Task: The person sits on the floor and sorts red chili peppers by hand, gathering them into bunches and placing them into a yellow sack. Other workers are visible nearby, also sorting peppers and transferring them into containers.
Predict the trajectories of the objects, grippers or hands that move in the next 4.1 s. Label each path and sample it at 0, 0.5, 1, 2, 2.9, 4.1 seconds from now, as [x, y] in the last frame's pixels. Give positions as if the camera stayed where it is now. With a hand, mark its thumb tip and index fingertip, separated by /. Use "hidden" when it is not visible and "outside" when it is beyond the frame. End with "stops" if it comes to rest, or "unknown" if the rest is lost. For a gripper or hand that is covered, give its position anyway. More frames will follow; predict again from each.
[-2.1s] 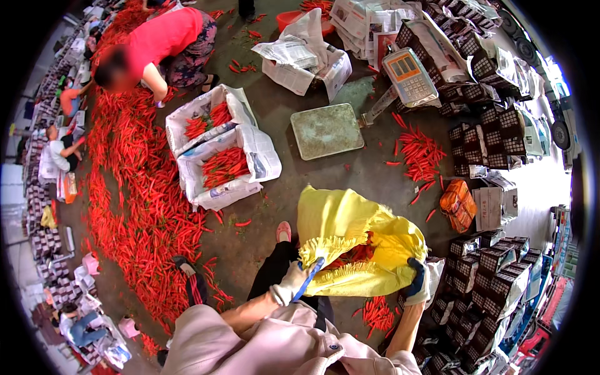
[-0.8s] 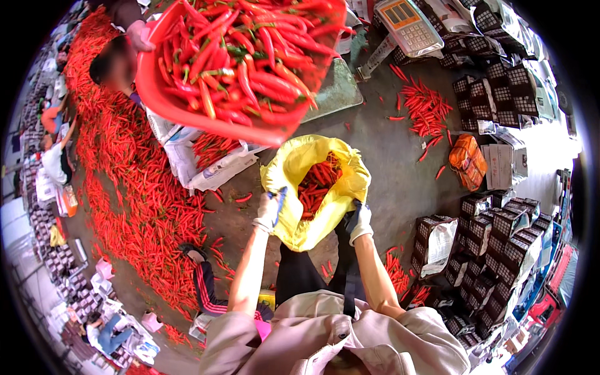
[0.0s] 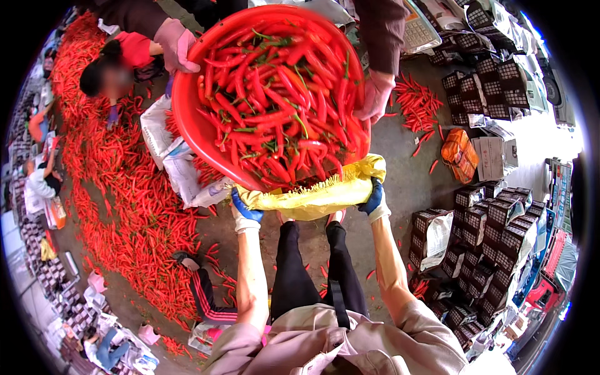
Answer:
yellow woven sack: [311, 195] [308, 203] [301, 210] [312, 201] [303, 203] [302, 202]
left hand: [232, 189]/[244, 181] [231, 195]/[241, 187] [226, 193]/[230, 185] [257, 203]/[254, 198] [272, 232]/[275, 230] [272, 225]/[277, 228]
right hand: [371, 175]/[359, 171] [376, 174]/[362, 168] [373, 181]/[362, 176] [362, 203]/[357, 201] [361, 220]/[359, 217] [359, 213]/[357, 210]

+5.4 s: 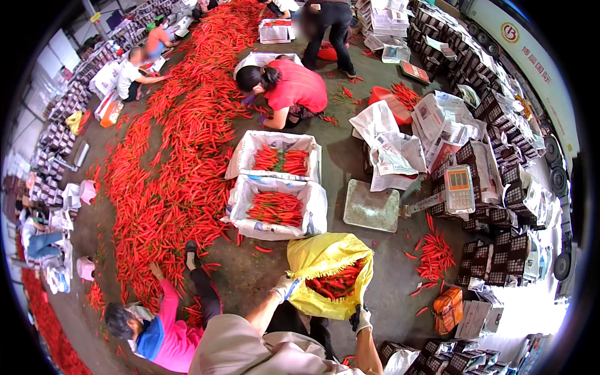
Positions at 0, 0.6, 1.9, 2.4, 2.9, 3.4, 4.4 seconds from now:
yellow woven sack: [330, 274] [340, 276] [336, 266] [332, 274] [330, 281] [334, 276] [338, 289]
left hand: [302, 276]/[303, 280] [303, 271]/[306, 270] [294, 247]/[302, 247] [293, 246]/[303, 247] [291, 244]/[295, 248] [294, 268]/[295, 270] [288, 276]/[290, 285]
right hand: [357, 305]/[357, 303] [362, 304]/[360, 304] [373, 298]/[371, 308] [375, 299]/[371, 307] [376, 301]/[373, 307] [363, 310]/[360, 309] [366, 334]/[362, 332]

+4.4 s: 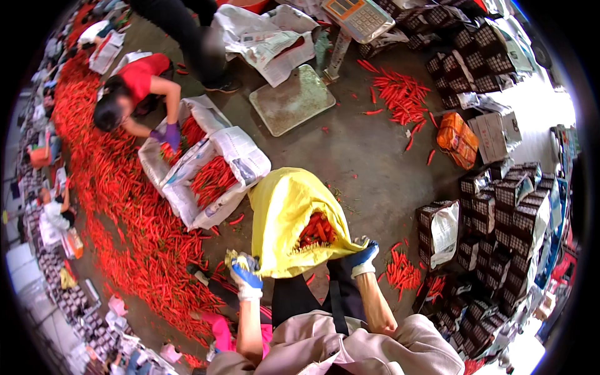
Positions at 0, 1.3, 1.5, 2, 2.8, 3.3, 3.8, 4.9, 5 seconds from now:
yellow woven sack: [298, 223] [388, 210] [389, 211] [371, 207] stops
red chili pepper: hidden hidden hidden hidden hidden hidden hidden [207, 246] [202, 233]
left hand: [234, 256]/[243, 263] [409, 229]/[406, 212] [361, 236]/[353, 217] [248, 278]/[252, 277] [212, 268]/[217, 270] [228, 281]/[232, 282] [206, 306]/[204, 304] [206, 267]/[200, 268] [204, 263]/[198, 263]
right hand: [371, 241]/[366, 242] [444, 219]/[443, 215] [439, 203]/[443, 199] [298, 233]/[297, 228] [212, 235]/[215, 234] [216, 254]/[216, 250] [197, 255]/[195, 255] [211, 248]/[203, 247] [209, 239]/[203, 234]

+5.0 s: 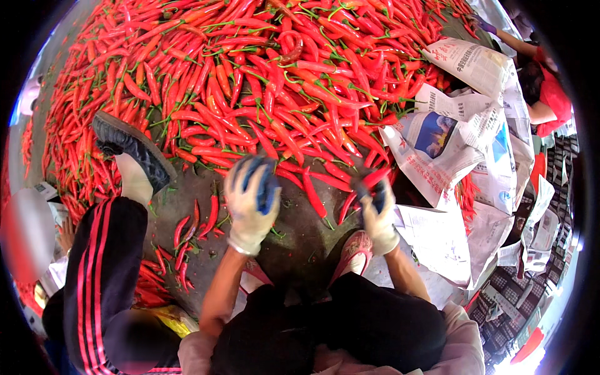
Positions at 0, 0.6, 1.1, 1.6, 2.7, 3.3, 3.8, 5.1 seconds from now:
red chili pepper: [375, 178] [414, 174] [490, 244] hidden hidden hidden hidden hidden
bunch of red chili peppers: hidden hidden hidden hidden hidden hidden [249, 165] [256, 204]
left hand: [272, 187]/[266, 165] [306, 189]/[309, 173] [413, 181]/[418, 152] [437, 210]/[434, 159] [377, 238]/[384, 218] [283, 150]/[263, 129] [249, 182]/[251, 165] [268, 213]/[260, 192]
right hand: [359, 200]/[367, 176] [406, 190]/[420, 167] [477, 234]/[486, 223] [449, 219]/[452, 216] [411, 212]/[418, 197] [318, 199]/[321, 173] [314, 230]/[329, 202] [338, 247]/[331, 229]

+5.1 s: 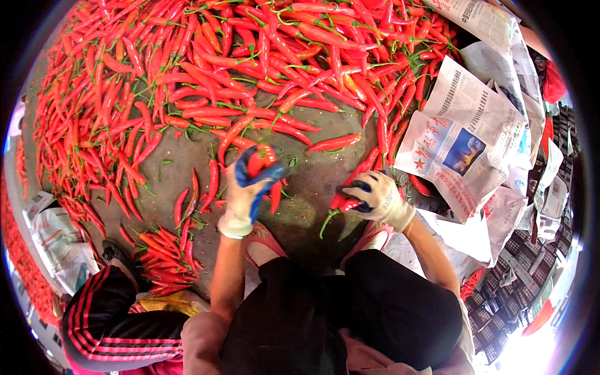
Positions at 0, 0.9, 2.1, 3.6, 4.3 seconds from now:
bunch of red chili peppers: [262, 161] [259, 177] [228, 155] [217, 177] [207, 186]
left hand: [276, 170]/[265, 148] [268, 191]/[258, 167] [232, 168]/[221, 147] [221, 184]/[203, 165] [205, 194]/[191, 177]
right hand: [357, 207]/[348, 186] [299, 143]/[299, 117] [340, 165]/[335, 141] [338, 178]/[329, 162] [320, 220]/[308, 194]

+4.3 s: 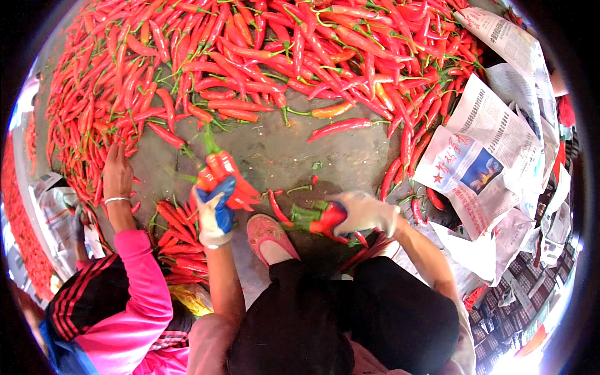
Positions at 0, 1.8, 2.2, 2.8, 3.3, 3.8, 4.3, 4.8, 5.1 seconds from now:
bunch of red chili peppers: [225, 180] [324, 182] [326, 187] [474, 146] [518, 231] [500, 217] [510, 219] [510, 219] hidden
left hand: [223, 187]/[209, 169] [323, 197]/[319, 184] [320, 197]/[321, 186] [466, 168]/[475, 141] [522, 224]/[518, 218] [518, 232]/[516, 232] [467, 225]/[468, 197] [319, 52]/[308, 28] [311, 71]/[305, 44]
right hand: [337, 224]/[326, 197] [328, 192]/[344, 153] [331, 191]/[346, 169] [508, 175]/[486, 132] [527, 221]/[526, 208] [498, 210]/[506, 194] [528, 200]/[541, 189] [364, 65]/[365, 37] [368, 123]/[368, 85]

